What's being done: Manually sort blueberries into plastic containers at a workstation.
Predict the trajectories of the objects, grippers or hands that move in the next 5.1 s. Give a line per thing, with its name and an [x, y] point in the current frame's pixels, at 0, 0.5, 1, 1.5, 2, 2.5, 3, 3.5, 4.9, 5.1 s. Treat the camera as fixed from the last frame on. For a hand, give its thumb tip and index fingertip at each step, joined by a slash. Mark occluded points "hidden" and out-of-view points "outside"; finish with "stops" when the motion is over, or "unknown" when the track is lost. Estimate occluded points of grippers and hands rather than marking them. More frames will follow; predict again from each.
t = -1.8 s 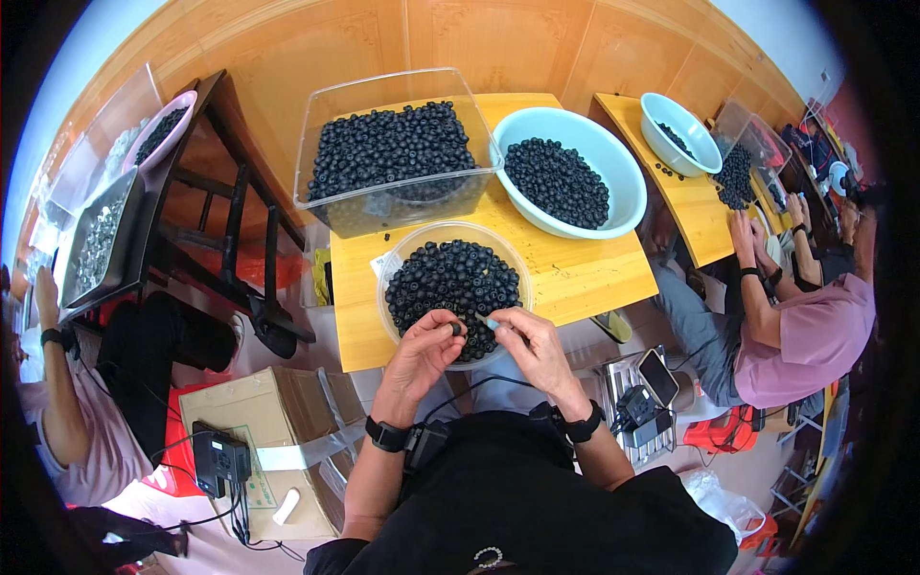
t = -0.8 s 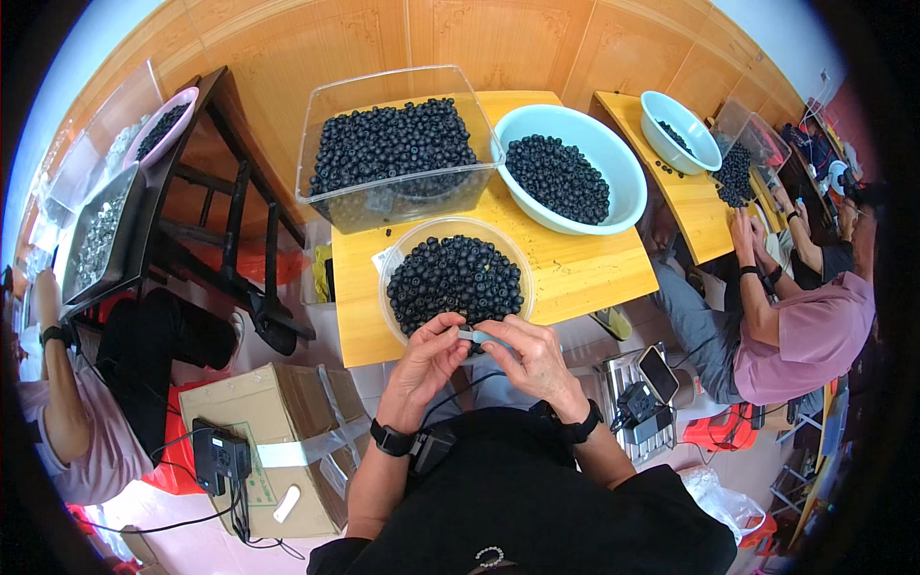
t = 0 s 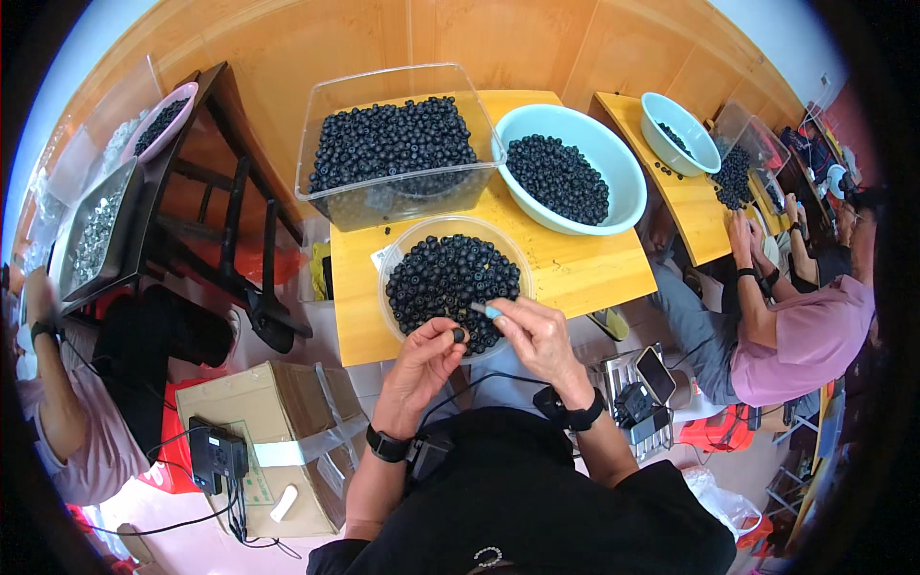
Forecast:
small light-blue utility knife: [492, 312] [480, 341] [484, 347] [598, 217] [547, 299] [504, 325] [491, 337] [488, 342] stops
left hand: [446, 333]/[452, 326] [448, 332]/[454, 323] [460, 343]/[462, 328] [434, 329]/[431, 317] [474, 324]/[466, 313] [457, 322]/[466, 309] [460, 329]/[463, 316] [458, 332]/[461, 320] [452, 338]/[455, 326] [452, 339]/[456, 329]
right hand: [500, 320]/[498, 306] [488, 348]/[483, 329] [478, 354]/[474, 332] [572, 224]/[578, 199] [537, 302]/[537, 293] [499, 330]/[497, 318] [488, 344]/[488, 329] [487, 348]/[487, 331] stops

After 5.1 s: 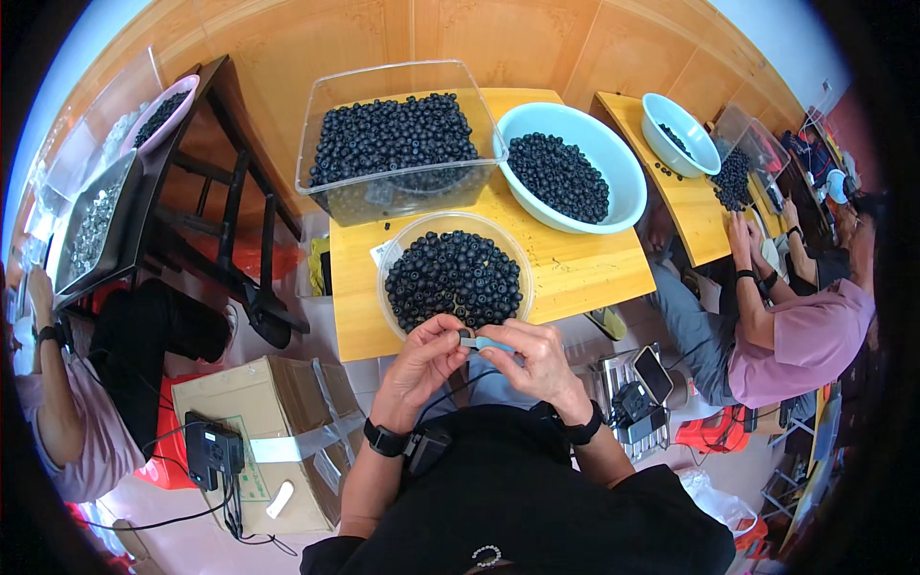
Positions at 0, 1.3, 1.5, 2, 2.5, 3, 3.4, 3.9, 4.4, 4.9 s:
small light-blue utility knife: [486, 344] [548, 300] [550, 305] [536, 313] [494, 333] [490, 339] [502, 322] [517, 302] [491, 341] [505, 309]
dark blueberry: hidden hidden hidden hidden [467, 321] [471, 328] [471, 329] [464, 337] [471, 331] [475, 354]
left hand: [451, 335]/[455, 325] [479, 318]/[482, 301] [498, 316]/[498, 300] [472, 319]/[468, 306] [452, 323]/[462, 308] [456, 329]/[464, 318] [457, 328]/[464, 317] [450, 336]/[457, 323] [459, 331]/[462, 319] [463, 351]/[468, 340]
right hand: [486, 351]/[485, 333] [537, 300]/[540, 291] [538, 304]/[540, 297] [526, 314]/[527, 306] [490, 339]/[490, 322] [489, 346]/[487, 327] unknown

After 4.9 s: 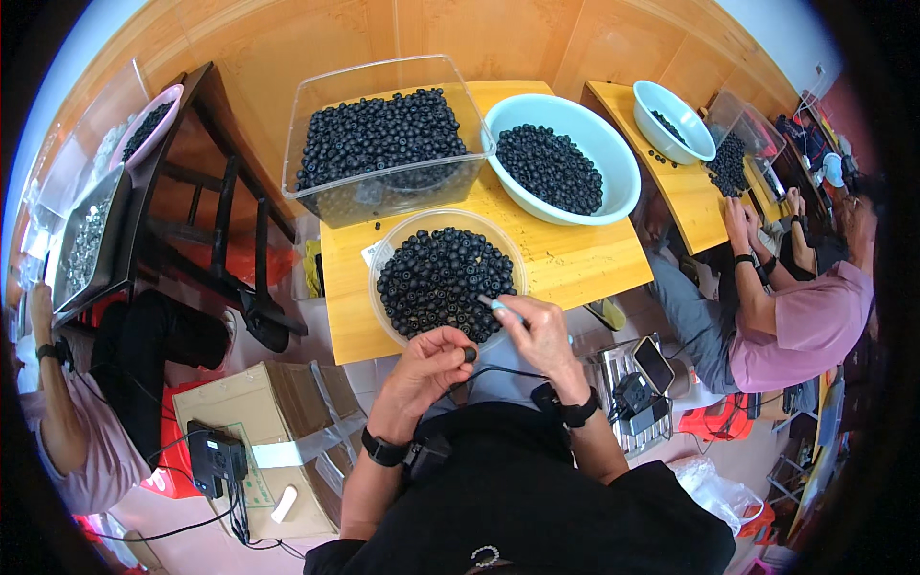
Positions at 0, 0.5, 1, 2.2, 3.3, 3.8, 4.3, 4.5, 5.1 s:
small light-blue utility knife: [499, 306] [489, 343] [495, 341] [510, 320] [529, 290] [543, 279] [533, 304] [514, 315] [493, 335]
left hand: [457, 351]/[462, 340] [461, 351]/[461, 331] [461, 354]/[462, 338] [456, 354]/[462, 342] [459, 338]/[456, 324] [470, 318]/[470, 305] [476, 321]/[475, 307] [463, 319]/[470, 307] [462, 325]/[468, 310]
right hand: [499, 312]/[502, 303] [466, 362]/[463, 345] [476, 356]/[467, 351] [505, 325]/[505, 317] [505, 311]/[507, 300] [527, 280]/[527, 273] [517, 306]/[517, 300] [502, 320]/[501, 309] [488, 342]/[490, 329]

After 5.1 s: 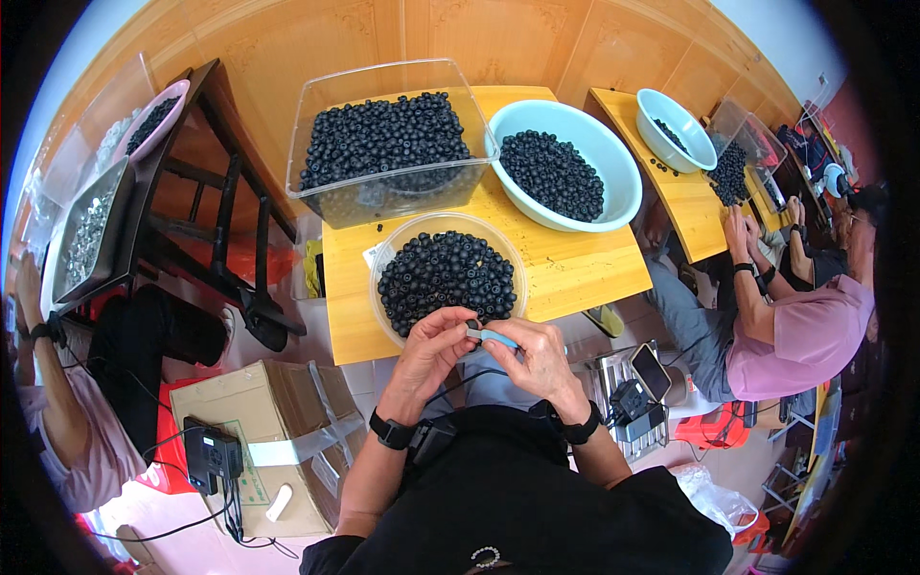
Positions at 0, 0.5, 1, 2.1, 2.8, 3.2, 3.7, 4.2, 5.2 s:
small light-blue utility knife: [493, 338] [494, 340] [514, 317] [502, 342] [501, 344] [599, 228] [544, 308] [512, 326] [516, 291]
dark blueberry: [473, 325] [472, 331] [467, 333] [477, 341] [480, 352] hidden hidden hidden hidden
dark blueberry: hidden hidden hidden hidden hidden hidden hidden [479, 311] [487, 356]
left hand: [462, 327]/[468, 313] [460, 333]/[462, 323] [457, 334]/[455, 325] [464, 342]/[461, 329] [468, 356]/[469, 331] [451, 328]/[448, 313] [475, 311]/[475, 299] [469, 317]/[473, 301] [475, 353]/[474, 340]
right hand: [488, 345]/[490, 332] [491, 343]/[491, 332] [507, 319]/[508, 313] [488, 346]/[490, 329] [484, 362]/[483, 346] [565, 232]/[566, 215] [528, 308]/[524, 306] [507, 328]/[505, 320] [519, 303]/[517, 298]

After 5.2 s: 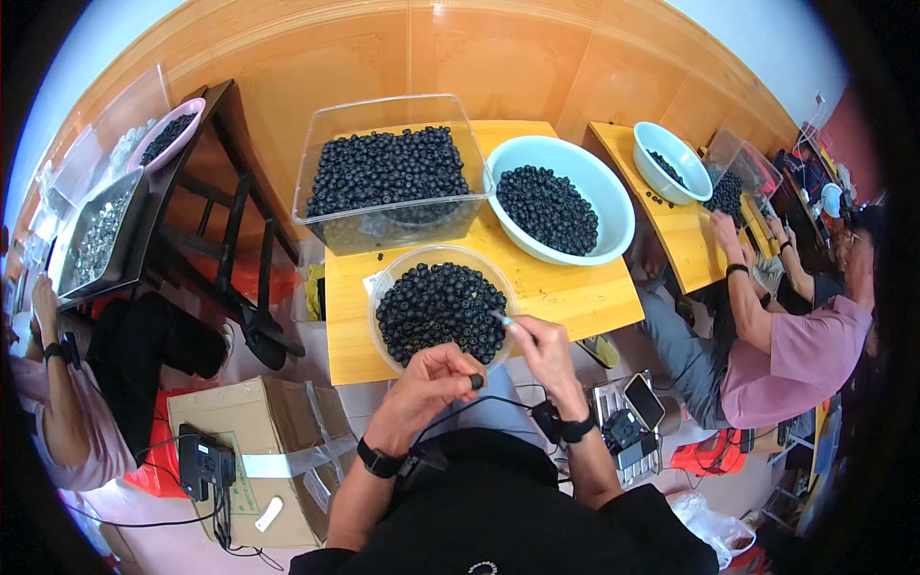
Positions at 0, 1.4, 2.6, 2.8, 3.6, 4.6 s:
small light-blue utility knife: [507, 321] [508, 326] [589, 245] [561, 290] [519, 334] [498, 334]
dark blueberry: hidden hidden hidden hidden [470, 344] [476, 376]
left hand: [464, 378]/[464, 366] [463, 380]/[465, 370] [429, 347]/[429, 336] [446, 354]/[447, 343] [462, 344]/[468, 333] [467, 378]/[469, 366]
right hand: [509, 332]/[508, 328] [511, 329]/[510, 324] [554, 255]/[563, 230] [540, 289]/[540, 281] [511, 342]/[506, 337] [503, 346]/[502, 338]

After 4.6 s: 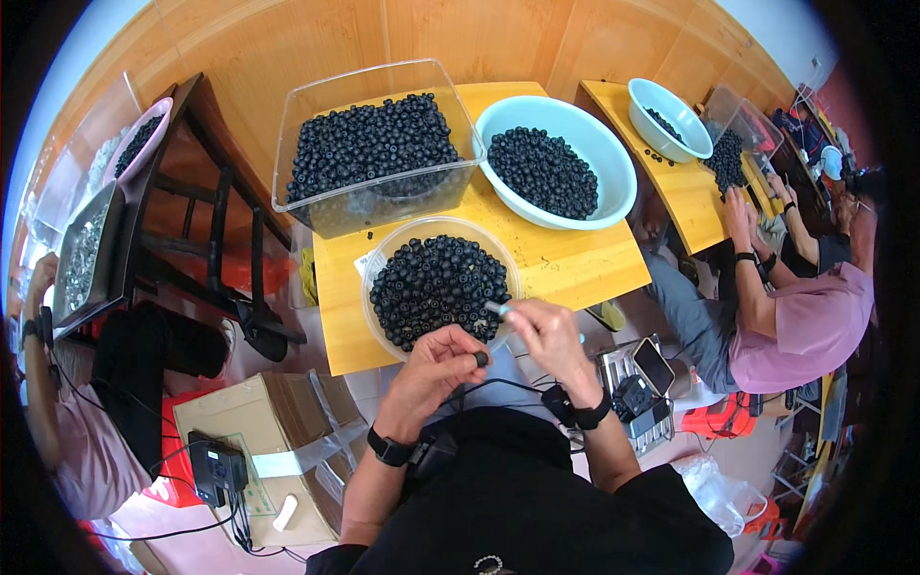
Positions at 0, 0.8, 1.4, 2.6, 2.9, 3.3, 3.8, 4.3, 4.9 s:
small light-blue utility knife: [502, 310] [492, 348] [472, 339] [519, 305] [574, 227] [528, 302] [535, 296] [499, 343] [497, 347]
dark blueberry: [480, 358] [472, 338] [458, 341] hidden hidden hidden hidden hidden hidden
left hand: [471, 361]/[472, 348] [461, 342]/[460, 330] [447, 346]/[444, 339] [457, 347]/[454, 329] [445, 334]/[444, 324] [486, 336]/[482, 324] [457, 322]/[460, 312] [459, 330]/[465, 320] [463, 334]/[469, 325]
right hand: [507, 323]/[506, 314] [495, 354]/[494, 340] [480, 342]/[479, 333] [496, 322]/[494, 309] [550, 234]/[551, 216] [514, 303]/[520, 285] [531, 301]/[526, 294] [496, 349]/[497, 335] [494, 353]/[495, 337]

